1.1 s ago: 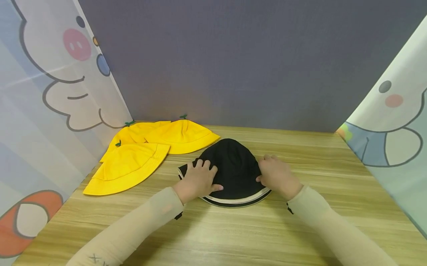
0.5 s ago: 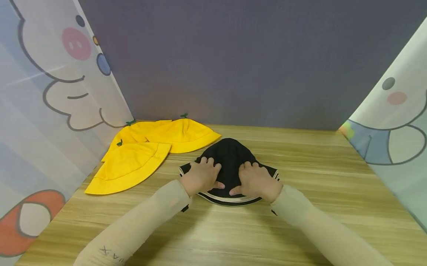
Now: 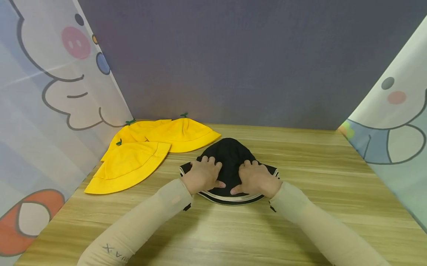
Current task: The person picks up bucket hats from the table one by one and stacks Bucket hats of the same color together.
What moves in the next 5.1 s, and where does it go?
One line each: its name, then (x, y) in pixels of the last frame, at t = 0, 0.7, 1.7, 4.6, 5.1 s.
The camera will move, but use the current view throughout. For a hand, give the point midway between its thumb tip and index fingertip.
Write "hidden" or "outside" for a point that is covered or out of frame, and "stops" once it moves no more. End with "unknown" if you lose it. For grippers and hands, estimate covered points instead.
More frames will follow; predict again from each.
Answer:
stack of black bucket hats: (230, 170) (241, 165) (255, 160) (317, 150) (319, 150)
left hand: (221, 178) (231, 173) (204, 154) unknown
right hand: (238, 184) (250, 178) (265, 171) (328, 161) (324, 153)

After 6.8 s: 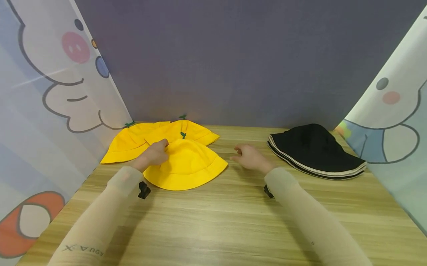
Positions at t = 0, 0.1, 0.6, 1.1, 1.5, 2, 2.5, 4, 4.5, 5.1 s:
yellow bucket hat with sprout: (185, 164) (188, 165) (199, 165) (210, 166) (224, 166) (233, 167) (237, 176) (234, 179) stops
left hand: (164, 152) (168, 152) (179, 152) (192, 151) (202, 157) (210, 158) (214, 170) (222, 181) (212, 164) (192, 143)
right hand: (233, 154) (229, 154) (223, 159) (235, 160) (249, 160) (258, 162) (264, 173) (242, 188) stops

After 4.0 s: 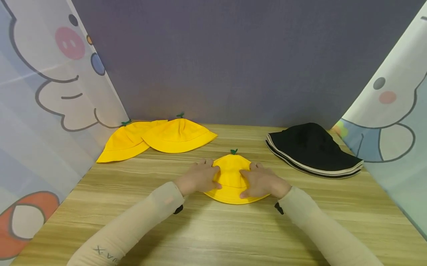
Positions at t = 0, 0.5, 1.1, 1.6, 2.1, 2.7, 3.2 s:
left hand: (220, 181) (210, 164) (190, 142) (170, 133) (158, 131) (156, 138) (160, 140)

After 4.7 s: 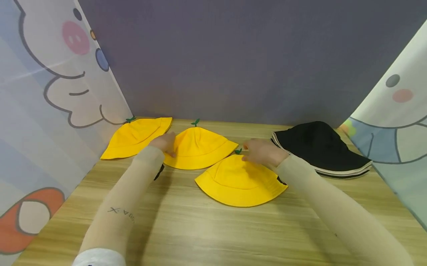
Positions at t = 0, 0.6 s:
right hand: (244, 156) (230, 137)

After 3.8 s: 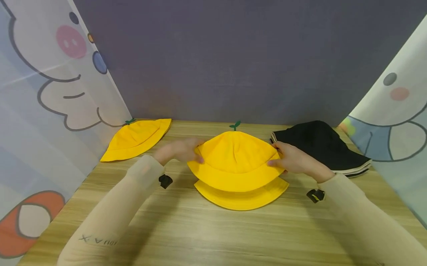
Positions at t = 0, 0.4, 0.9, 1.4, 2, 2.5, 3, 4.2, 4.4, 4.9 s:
yellow bucket hat with sprout: hidden (240, 170) (239, 177) (236, 177) stops

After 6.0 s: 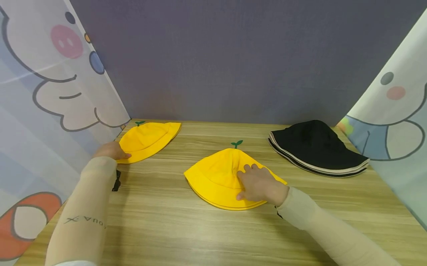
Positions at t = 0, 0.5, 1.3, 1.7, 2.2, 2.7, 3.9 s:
yellow bucket hat with sprout: (145, 142) (157, 144) (176, 152) (180, 155) (180, 155) (178, 154) (182, 155)
left hand: (116, 154) (126, 154) (143, 161) (149, 163) (149, 162) (148, 163) (152, 164)
right hand: (238, 191) (240, 192) (242, 195) (233, 186) (218, 158) (209, 143) (204, 149)

